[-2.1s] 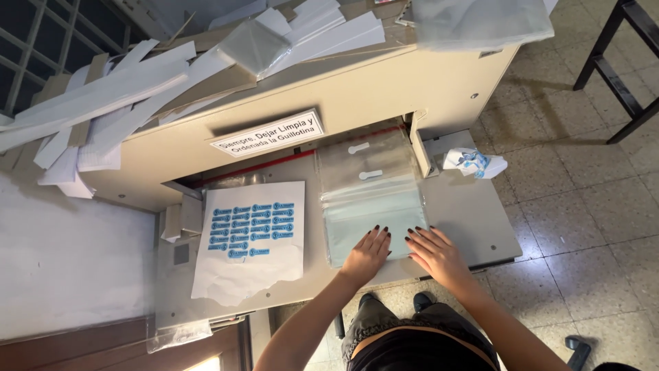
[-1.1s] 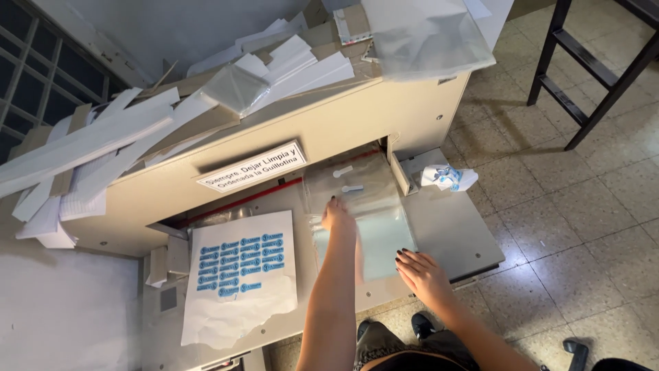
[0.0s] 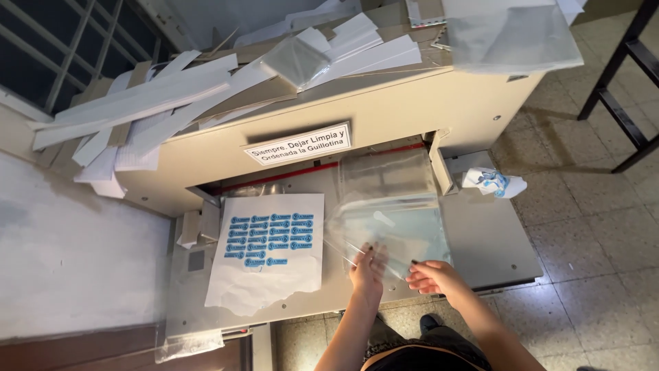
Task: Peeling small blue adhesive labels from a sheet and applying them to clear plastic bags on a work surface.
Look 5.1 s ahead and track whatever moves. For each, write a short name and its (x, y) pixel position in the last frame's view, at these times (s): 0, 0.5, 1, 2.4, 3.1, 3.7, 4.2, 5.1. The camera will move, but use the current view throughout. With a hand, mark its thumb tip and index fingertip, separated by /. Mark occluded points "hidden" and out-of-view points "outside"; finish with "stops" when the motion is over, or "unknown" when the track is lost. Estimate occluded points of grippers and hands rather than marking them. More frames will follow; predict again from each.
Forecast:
pair of labeled clear plastic bags: (383, 235) (410, 291) (502, 255) (494, 242) stops
single clear plastic bag: hidden hidden hidden (389, 239) (379, 218) (378, 215) (383, 213) (389, 224)
left hand: (375, 250)/(368, 246) (388, 285)/(395, 270) (423, 282)/(406, 247) (349, 214)/(347, 215) (336, 193)/(338, 200) (345, 202)/(332, 194) (346, 190)/(340, 188) (329, 199)/(331, 198)
right hand: (412, 266)/(409, 272) (428, 270)/(418, 261) (512, 254)/(508, 244) (413, 196)/(428, 195) (431, 177)/(429, 177) (412, 173)/(415, 159) (421, 241)/(433, 223) (440, 278)/(458, 256)

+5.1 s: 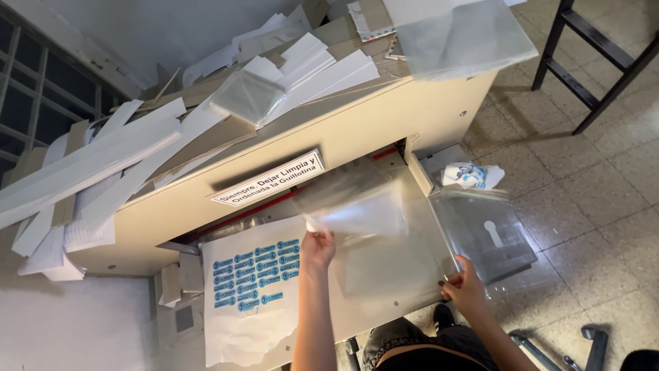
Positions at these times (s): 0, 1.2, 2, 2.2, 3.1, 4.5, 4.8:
single clear plastic bag: (379, 237) (391, 260) (395, 264) (394, 266) (398, 272) stops
left hand: (314, 223)/(316, 220) (368, 231)/(377, 212) (384, 241)/(384, 216) (411, 285)/(404, 253) (418, 340)/(413, 309) (409, 354)/(406, 318) (408, 354)/(406, 317)
right hand: (441, 284)/(454, 258) (438, 276)/(442, 264) (446, 278)/(447, 262) (440, 306)/(428, 286) (414, 293)/(403, 269) (358, 263)/(360, 231) (365, 249)/(376, 219)

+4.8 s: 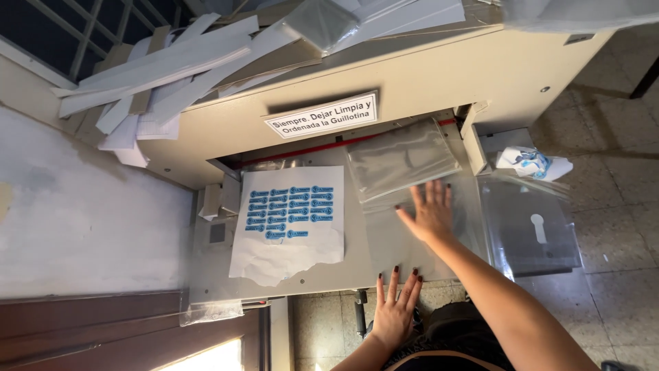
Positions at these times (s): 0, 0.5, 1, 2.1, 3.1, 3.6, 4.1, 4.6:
white sheet of blue labels: (289, 220) (289, 220) (289, 222) (295, 235) (310, 256) (310, 258) (294, 244) (298, 245)
small blue adhesive label: (298, 234) (298, 234) (298, 234) (298, 234) (319, 285) (316, 282) (293, 292) (392, 276)
left hand: (413, 315)/(422, 279) (327, 251)/(311, 239) (306, 238)/(297, 234) (318, 274)/(308, 256) (327, 293)/(323, 286) (316, 285)/(317, 286) (287, 300)/(293, 295) (406, 279)/(392, 272)
right hand: (396, 208)/(415, 182) (360, 244)/(346, 232) (333, 260)/(322, 242) (344, 287)/(328, 265) (351, 291)/(334, 283) (348, 294)/(337, 287) (327, 271)/(315, 245) (401, 277)/(395, 261)

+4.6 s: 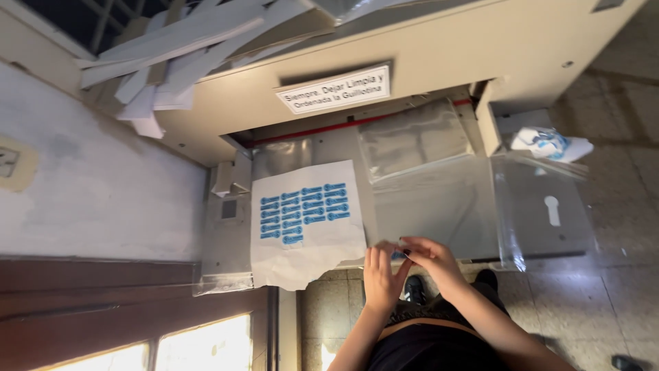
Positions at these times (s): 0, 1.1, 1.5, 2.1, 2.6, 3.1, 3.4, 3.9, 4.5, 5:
small blue adhesive label: (398, 254) (458, 225) (438, 229) (429, 235) (426, 235) (425, 234) (425, 235) (426, 236) (427, 235) (426, 241)
left hand: (412, 255)/(398, 248) (419, 257)/(415, 232) (421, 246)/(413, 236) (420, 235)/(414, 236) (418, 238)/(413, 242) (418, 238)/(411, 242) (420, 238)/(411, 242) (420, 238)/(412, 241) (413, 236)/(393, 235) (415, 256)/(415, 252)
right hand: (408, 255)/(402, 240) (464, 231)/(462, 218) (444, 234)/(443, 220) (438, 235)/(432, 222) (434, 235)/(433, 226) (435, 234)/(436, 229) (434, 234)/(437, 230) (435, 235)/(437, 231) (442, 231)/(459, 227) (438, 262)/(432, 245)

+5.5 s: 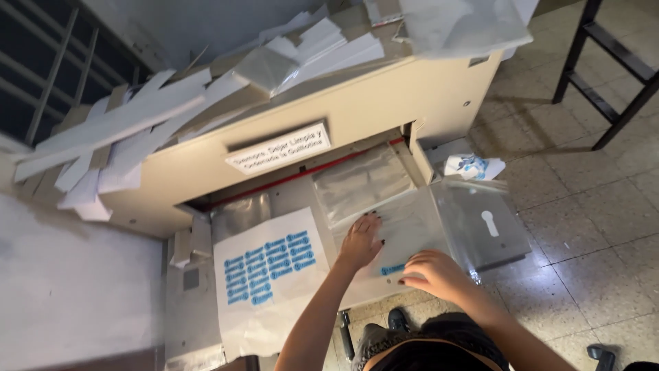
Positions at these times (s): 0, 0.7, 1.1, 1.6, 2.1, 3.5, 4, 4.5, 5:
pair of labeled clear plastic bags: (482, 225) (480, 229) (464, 237) (448, 231) (442, 240) (413, 244) (407, 251) (396, 247) (409, 261)
left hand: (382, 242)/(380, 220) (386, 245)/(378, 221) (441, 272)/(449, 269) (405, 258)/(409, 263) (446, 300)/(435, 298) (356, 266)/(353, 258) (364, 282)/(365, 281) (359, 286)/(352, 281) (372, 287)/(376, 278)
right hand: (401, 280)/(403, 277) (507, 271)/(509, 270) (475, 283)/(467, 286) (492, 264)/(476, 267) (479, 251)/(463, 250) (479, 275)/(487, 254) (452, 273)/(453, 252) (416, 282)/(413, 276) (428, 290)/(431, 288)

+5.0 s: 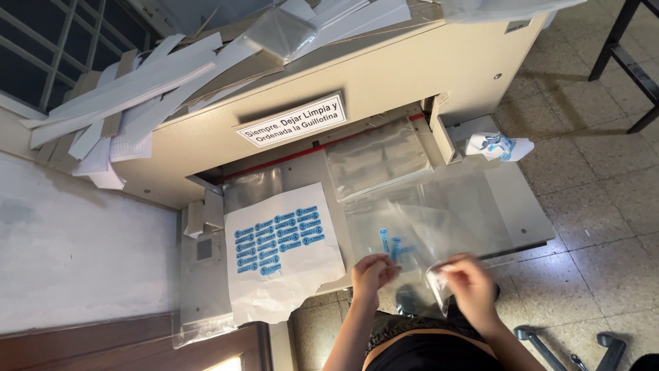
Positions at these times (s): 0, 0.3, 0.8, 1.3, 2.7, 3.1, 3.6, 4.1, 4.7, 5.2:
pair of labeled clear plastic bags: (424, 242) (425, 234) (431, 230) (446, 228) (396, 205) (396, 209) (397, 214) (393, 210) stops
left hand: (385, 267)/(388, 257) (368, 271)/(369, 262) (376, 246)/(374, 233) (381, 192)/(390, 174) (374, 154)/(376, 154) (377, 166)/(379, 165) (361, 189)/(347, 181) (343, 203)/(342, 201) (351, 196)/(345, 198) (335, 196)/(335, 192)
right hand: (442, 273)/(446, 271) (490, 269)/(496, 270) (485, 275)/(482, 272) (512, 257)/(518, 254) (419, 163)/(422, 153) (416, 160)/(416, 144) (434, 184)/(433, 168) (430, 178)/(429, 168) (420, 176)/(432, 165) (424, 172)/(427, 168)

